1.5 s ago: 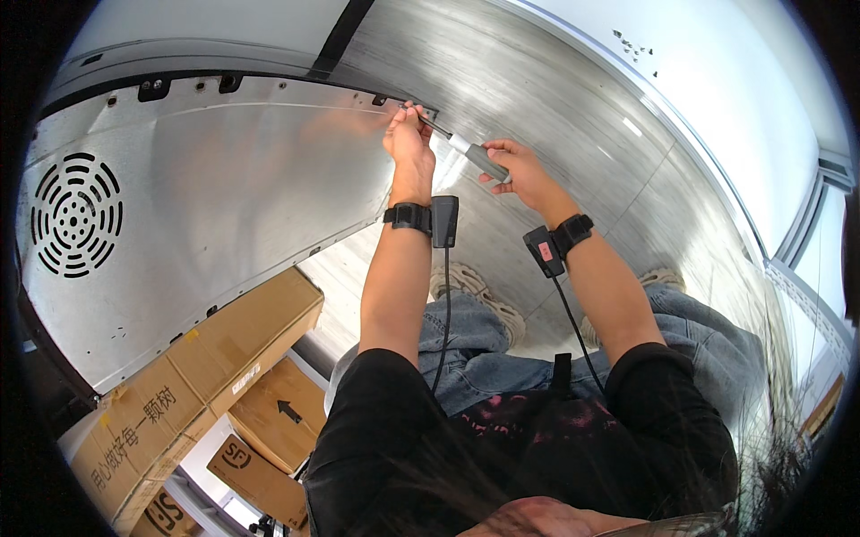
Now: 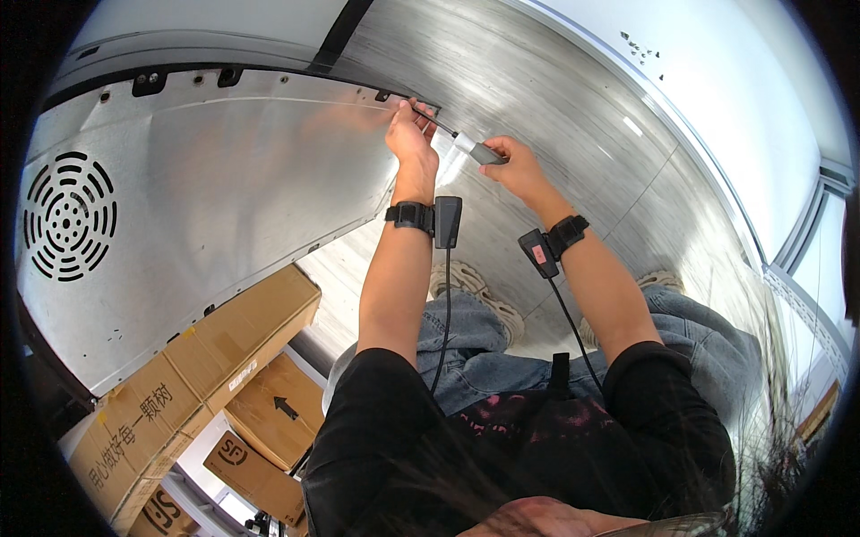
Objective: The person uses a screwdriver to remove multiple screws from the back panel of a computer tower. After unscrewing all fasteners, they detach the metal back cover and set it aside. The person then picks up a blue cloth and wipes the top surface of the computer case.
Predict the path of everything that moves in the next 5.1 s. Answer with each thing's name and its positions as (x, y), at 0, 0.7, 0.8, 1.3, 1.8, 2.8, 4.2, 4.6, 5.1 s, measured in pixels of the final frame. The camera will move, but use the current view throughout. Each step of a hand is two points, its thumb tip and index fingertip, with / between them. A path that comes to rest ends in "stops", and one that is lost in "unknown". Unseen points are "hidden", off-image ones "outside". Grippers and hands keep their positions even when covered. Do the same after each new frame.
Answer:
gray-handled screwdriver: (466, 144) (483, 144) (492, 141) (604, 131) (619, 152) (507, 150) (475, 144) stops
small metal screw: (410, 105) (424, 106) (432, 101) (528, 60) (614, 37) hidden hidden hidden hidden
left hand: (404, 104)/(414, 99) (418, 102)/(427, 97) (427, 96)/(436, 93) (545, 36)/(548, 40) (610, 36)/(607, 33) (462, 110)/(473, 104) (437, 117)/(437, 111) (447, 114)/(441, 111) (445, 113)/(440, 112)
right hand: (481, 169)/(483, 147) (499, 167)/(501, 147) (508, 164)/(509, 145) (610, 159)/(614, 146) (621, 178)/(625, 169) (522, 172)/(526, 164) (504, 154)/(499, 166) (497, 167)/(509, 154) (506, 166)/(503, 150)

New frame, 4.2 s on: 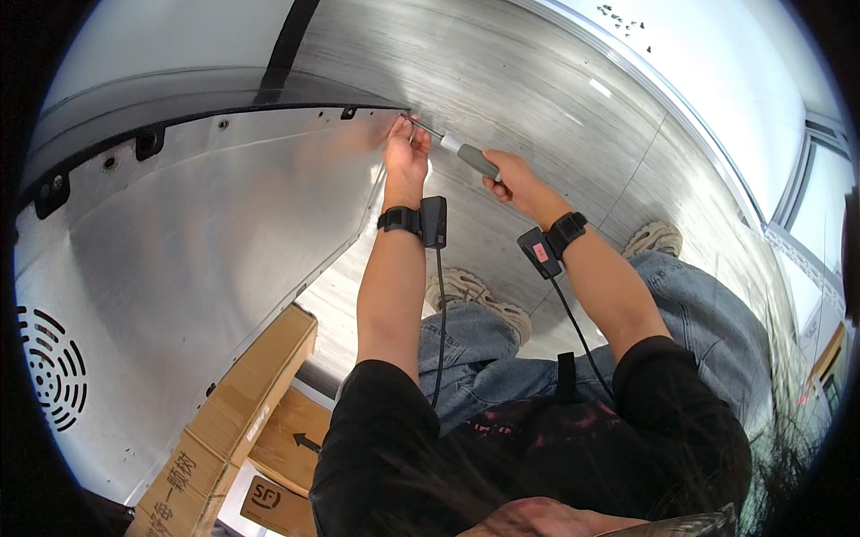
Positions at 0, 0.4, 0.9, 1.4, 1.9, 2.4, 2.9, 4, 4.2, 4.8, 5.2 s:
gray-handled screwdriver: (453, 145) (456, 143) (458, 142) (456, 146) (455, 148) (453, 148) (454, 148) (457, 151) (460, 154) (508, 122) (574, 123)
small metal screw: (404, 115) (405, 116) (404, 118) hidden hidden hidden (406, 119) (406, 124) (406, 129) (470, 76) (534, 33)
left hand: (406, 122)/(404, 116) (416, 116)/(409, 115) (414, 116)/(409, 116) (414, 115)/(410, 114) (411, 119)/(409, 117) (410, 118)/(408, 115) (409, 121)/(408, 113) (404, 118)/(411, 117) (406, 124)/(414, 121) (432, 87)/(440, 91) (568, 6)/outside
right hand: (486, 151)/(481, 165) (479, 166)/(489, 149) (488, 163)/(482, 146) (488, 169)/(477, 151) (477, 176)/(473, 154) (469, 173)/(468, 153) (471, 173)/(472, 150) (473, 174)/(476, 149) (476, 176)/(480, 154) (527, 147)/(528, 128) (578, 155)/(585, 140)

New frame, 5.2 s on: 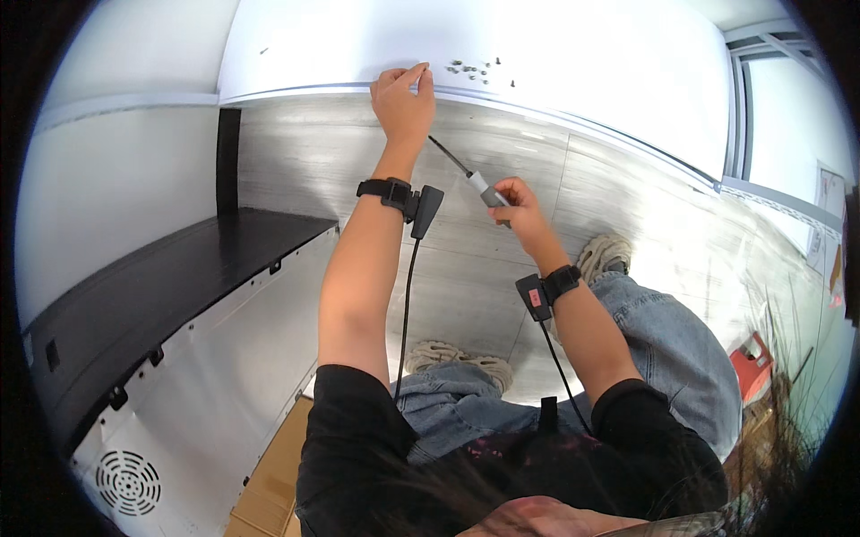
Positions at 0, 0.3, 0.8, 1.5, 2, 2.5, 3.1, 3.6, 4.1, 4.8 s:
gray-handled screwdriver: (478, 183) (483, 188) (465, 185) (394, 262) (386, 262) stops
small metal screw: (411, 113) (442, 66) hidden hidden hidden hidden hidden hidden hidden hidden
left hand: (427, 74)/(424, 67) (440, 73)/(436, 61) (399, 113)/(389, 101) (349, 254)/(353, 245) (346, 252)/(349, 246) (346, 252)/(351, 244) (348, 252)/(352, 246) (356, 248)/(352, 249) stops
right hand: (492, 211)/(495, 193) (495, 217)/(501, 199) (480, 213)/(482, 195) (415, 269)/(420, 257) (414, 265)/(418, 269) (413, 262)/(416, 267) (415, 262)/(419, 271) (420, 277)/(419, 254) (426, 277)/(421, 257) (420, 289)/(415, 262)

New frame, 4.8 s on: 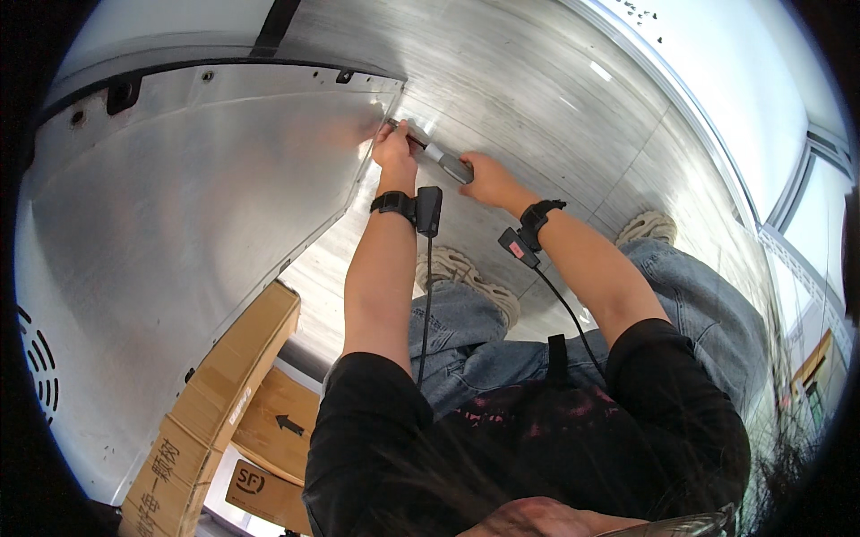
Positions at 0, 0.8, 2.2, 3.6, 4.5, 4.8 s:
gray-handled screwdriver: (434, 153) (434, 152) (439, 149) (574, 101) (558, 115) (468, 143)
left hand: (400, 122)/(394, 123) (398, 123)/(392, 122) (400, 126)/(393, 125) outside (503, 29)/(503, 23) (421, 107)/(429, 101)
right hand: (461, 189)/(463, 160) (457, 183)/(459, 164) (470, 176)/(464, 153) (581, 134)/(582, 120) (562, 147)/(564, 136) (487, 168)/(484, 154)

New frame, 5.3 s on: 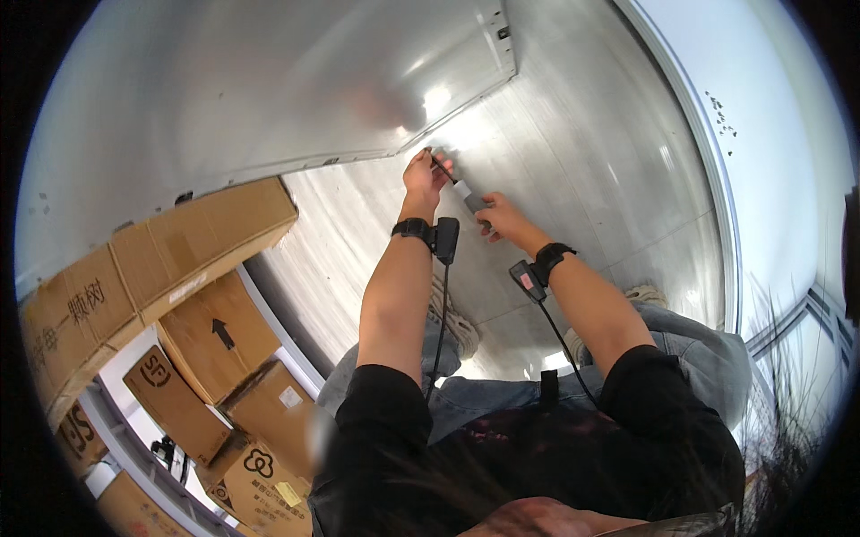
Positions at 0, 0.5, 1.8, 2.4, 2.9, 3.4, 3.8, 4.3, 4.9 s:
gray-handled screwdriver: (462, 189) (468, 178) (461, 170) stops
left hand: (427, 150)/(432, 145) (436, 142)/(439, 136) (436, 133)/(439, 130) (437, 132)/(438, 129) (437, 133)/(437, 129) (443, 135)/(438, 130) stops
right hand: (479, 208)/(481, 202) (483, 198)/(485, 203) (485, 195)/(478, 208) (492, 193)/(484, 211) (487, 192)/(477, 206) (469, 204)/(486, 196) (480, 210)/(489, 191) (476, 213)/(483, 197) (470, 210)/(477, 187)

